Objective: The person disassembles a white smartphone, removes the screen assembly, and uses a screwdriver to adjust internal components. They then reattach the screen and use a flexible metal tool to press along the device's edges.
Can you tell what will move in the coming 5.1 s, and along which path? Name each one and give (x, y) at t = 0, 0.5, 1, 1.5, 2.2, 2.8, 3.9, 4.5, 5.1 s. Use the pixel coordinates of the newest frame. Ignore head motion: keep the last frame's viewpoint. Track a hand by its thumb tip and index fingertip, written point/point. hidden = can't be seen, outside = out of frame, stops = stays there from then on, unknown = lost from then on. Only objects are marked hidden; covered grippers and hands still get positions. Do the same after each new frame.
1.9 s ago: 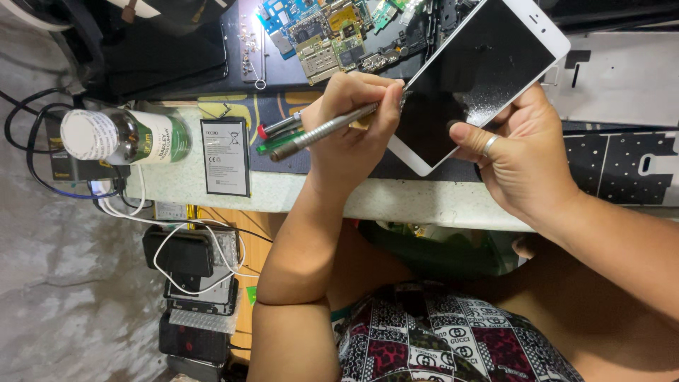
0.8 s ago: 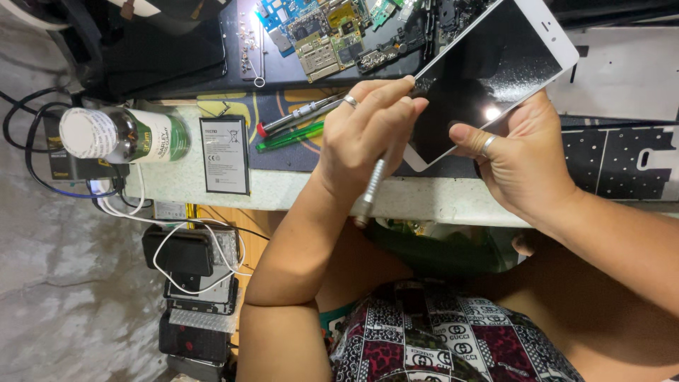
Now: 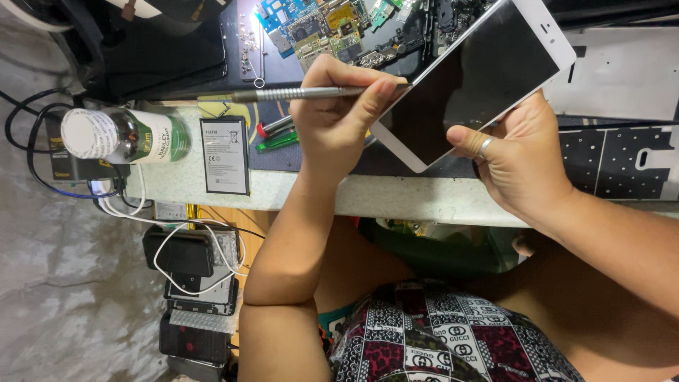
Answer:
white smartphone screen assembly: (473, 81) (481, 80) (481, 80) (478, 80) (470, 80) (414, 82) (411, 121) (419, 118) (420, 115)
metal craft knife: (316, 92) (370, 160) (358, 139) (331, 104) (330, 121) (264, 115) (278, 198) (338, 194) (347, 192)
left hand: (385, 83)/(371, 83) (422, 100)/(400, 100) (416, 97)/(400, 94) (400, 91)/(380, 86) (389, 89)/(366, 82) (338, 88)/(305, 79) (318, 157)/(284, 159) (388, 154)/(363, 157) (394, 150)/(365, 156)
right hand: (453, 129)/(477, 81) (451, 128)/(472, 80) (452, 133)/(482, 70) (449, 134)/(476, 74) (448, 135)/(473, 91) (547, 69)/(547, 50) (430, 110)/(438, 107) (427, 108)/(437, 102) (423, 107)/(435, 102)

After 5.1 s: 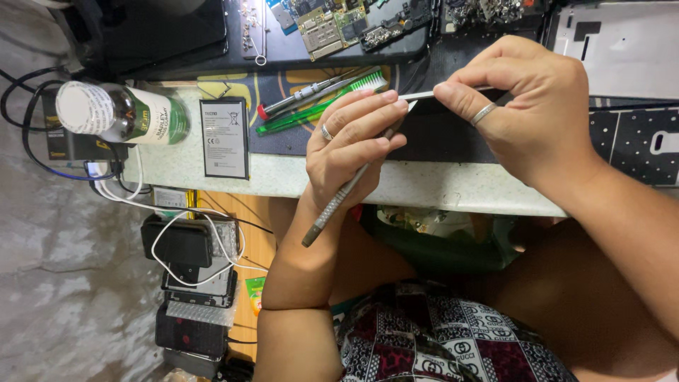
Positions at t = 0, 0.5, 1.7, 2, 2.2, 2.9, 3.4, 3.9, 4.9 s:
metal craft knife: (358, 176) (369, 174) (374, 178) (382, 176) (375, 176) stops
left hand: (408, 134)/(379, 138) (413, 128)/(388, 136) (417, 129)/(398, 136) (404, 128)/(393, 138) (415, 127)/(395, 138) stops
right hand: (439, 89)/(452, 85) (439, 86)/(451, 81) (439, 85)/(452, 82) (439, 84)/(453, 81) (438, 82)/(452, 82) (443, 83)/(454, 86) (441, 84)/(455, 84) (441, 84)/(455, 89) (452, 78)/(457, 86)

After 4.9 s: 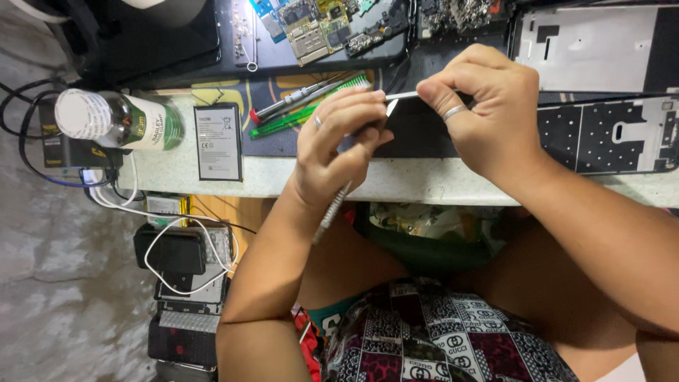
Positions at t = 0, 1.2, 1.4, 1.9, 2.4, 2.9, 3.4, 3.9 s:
metal craft knife: (354, 173) (346, 163) (340, 160) (331, 141) (365, 175) (371, 177) (343, 158) (338, 133)
left hand: (395, 127)/(370, 136) (392, 115)/(371, 127) (396, 119)/(371, 126) (396, 119)/(366, 118) (394, 126)/(364, 152) (399, 126)/(368, 152) (401, 119)/(374, 124) (401, 116)/(375, 113)
right hand: (426, 84)/(431, 91) (428, 89)/(434, 93) (431, 91)/(436, 94) stops

